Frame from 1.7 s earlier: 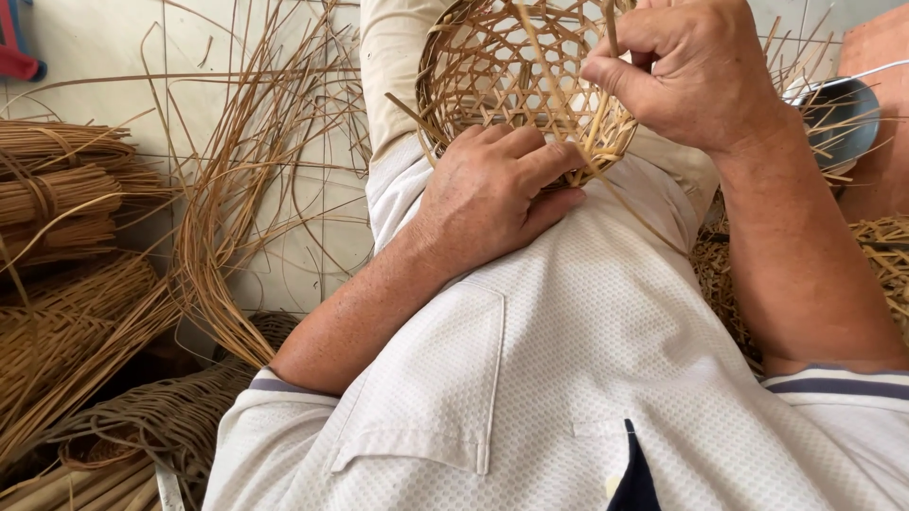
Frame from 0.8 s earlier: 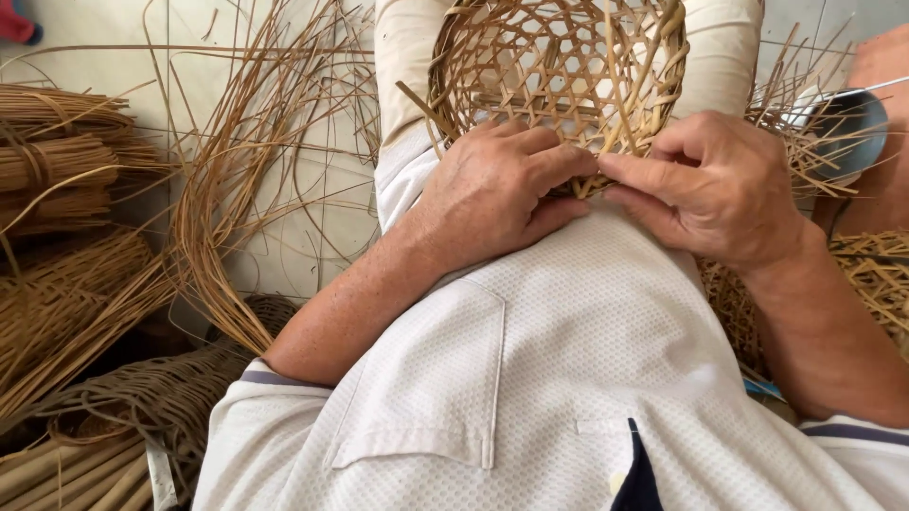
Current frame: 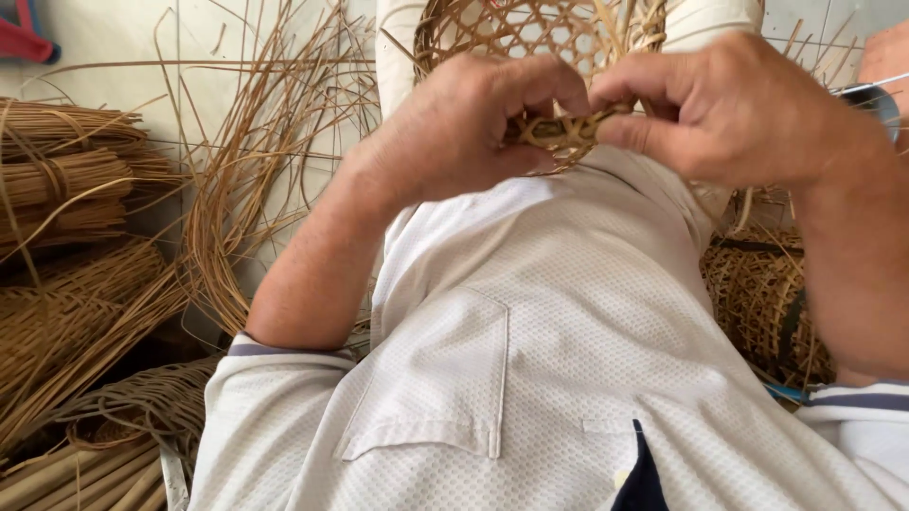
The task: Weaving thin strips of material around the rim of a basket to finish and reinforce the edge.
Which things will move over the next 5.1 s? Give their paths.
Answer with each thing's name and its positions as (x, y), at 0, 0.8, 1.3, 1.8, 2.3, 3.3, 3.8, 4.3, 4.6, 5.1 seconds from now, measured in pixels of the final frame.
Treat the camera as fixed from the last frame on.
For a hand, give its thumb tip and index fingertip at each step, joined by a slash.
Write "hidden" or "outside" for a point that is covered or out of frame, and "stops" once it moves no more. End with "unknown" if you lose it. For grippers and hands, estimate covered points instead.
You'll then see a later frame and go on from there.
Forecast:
small round open-weave basket: (540, 57) (457, 103) (446, 97) (455, 95) (474, 95) (459, 101) (456, 107) (452, 110) (451, 103) (465, 111)
long thin rattan binding strip: (614, 92) (513, 40) (501, 2) outside (514, 44) (582, 39) (591, 13) outside (614, 64) (633, 88)
left hand: (541, 158)/(575, 101) (521, 123)/(494, 53) (483, 137)/(470, 93) (475, 150)/(461, 100) (490, 179)/(482, 154) (467, 195)/(457, 153) (464, 194)/(453, 144) (463, 194)/(440, 175) (455, 181)/(445, 152) (469, 171)/(459, 138)
right hand: (613, 139)/(597, 119) (526, 86)/(508, 86) (563, 54)/(509, 2) outside (498, 0)/outside outside unknown

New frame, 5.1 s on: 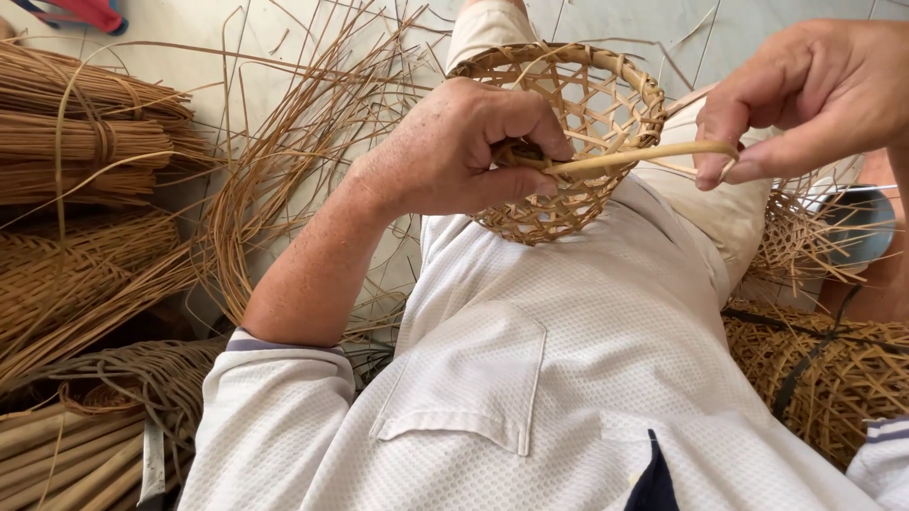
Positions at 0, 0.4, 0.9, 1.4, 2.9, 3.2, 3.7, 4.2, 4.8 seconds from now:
small round open-weave basket: (561, 138) (564, 139) (565, 142) (570, 145) (590, 163) (591, 155) (591, 134) (581, 133) (583, 145)
long thin rattan binding strip: (696, 148) (680, 184) (715, 179) (620, 70) (590, 172) (585, 178) (612, 166) (689, 259) (770, 292)
left hand: (549, 191)/(551, 160) (555, 194)/(552, 142) (559, 206)/(556, 149) (565, 185)/(553, 148) (577, 223)/(597, 159) (583, 224)/(590, 166) (598, 179)/(605, 121) (607, 181)/(591, 131) (609, 152)/(572, 131)
right hand: (750, 176)/(721, 178) (727, 226)/(706, 209) (763, 179)/(677, 125) (601, 119)/(593, 117) (589, 175)/(576, 206) (597, 158)/(634, 194) (603, 184)/(635, 187) (733, 290)/(757, 291) (888, 501)/(878, 505)

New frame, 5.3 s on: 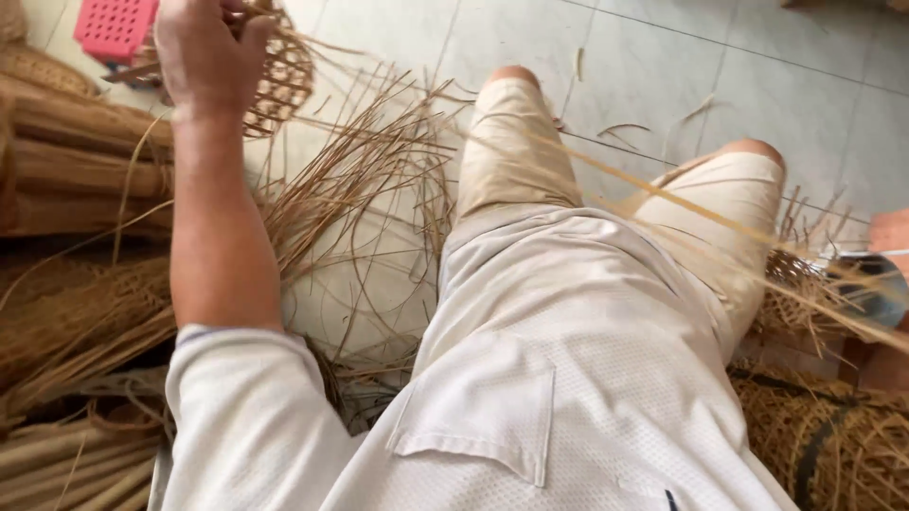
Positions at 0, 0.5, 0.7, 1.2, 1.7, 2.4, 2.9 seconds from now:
small round open-weave basket: (249, 64) (349, 84) (508, 135) (527, 156) (528, 151) (533, 155) (533, 160)
long thin rattan binding strip: (617, 269) (478, 203) (588, 213) (630, 230) (670, 239) (644, 204) (658, 211)
left hand: (260, 13)/(242, 2) (396, 111)/(388, 121) (550, 223)/(536, 202) (564, 223)/(556, 199) (574, 239)/(563, 209) (575, 239)/(573, 211) (569, 239)/(583, 206)

